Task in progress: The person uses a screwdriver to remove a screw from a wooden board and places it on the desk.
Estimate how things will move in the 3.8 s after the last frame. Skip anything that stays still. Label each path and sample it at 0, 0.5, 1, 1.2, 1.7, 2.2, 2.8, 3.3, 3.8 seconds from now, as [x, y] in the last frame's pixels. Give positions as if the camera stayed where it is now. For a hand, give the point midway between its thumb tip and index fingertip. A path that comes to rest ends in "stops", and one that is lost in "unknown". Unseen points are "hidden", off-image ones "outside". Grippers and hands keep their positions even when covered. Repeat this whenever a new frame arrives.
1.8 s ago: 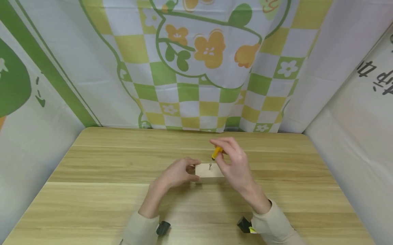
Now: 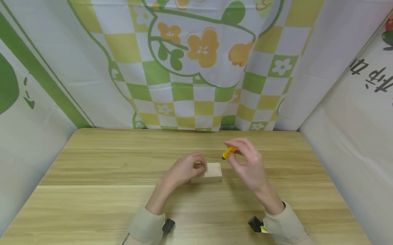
yellow-handled screwdriver: [227, 154] [228, 152] [230, 155] [230, 156] [237, 156] [239, 160] [241, 167] [239, 174] [240, 175]
small metal screw: [206, 166] [207, 165] [198, 163] [194, 162] [188, 160] [182, 161] [181, 166] hidden hidden
left hand: [200, 167] [201, 164] [193, 163] [189, 162] [184, 161] [178, 163] [176, 166] [174, 172] [173, 173]
right hand: [221, 148] [225, 148] [226, 152] [226, 154] [234, 158] [239, 165] [240, 172] [236, 179] [234, 180]

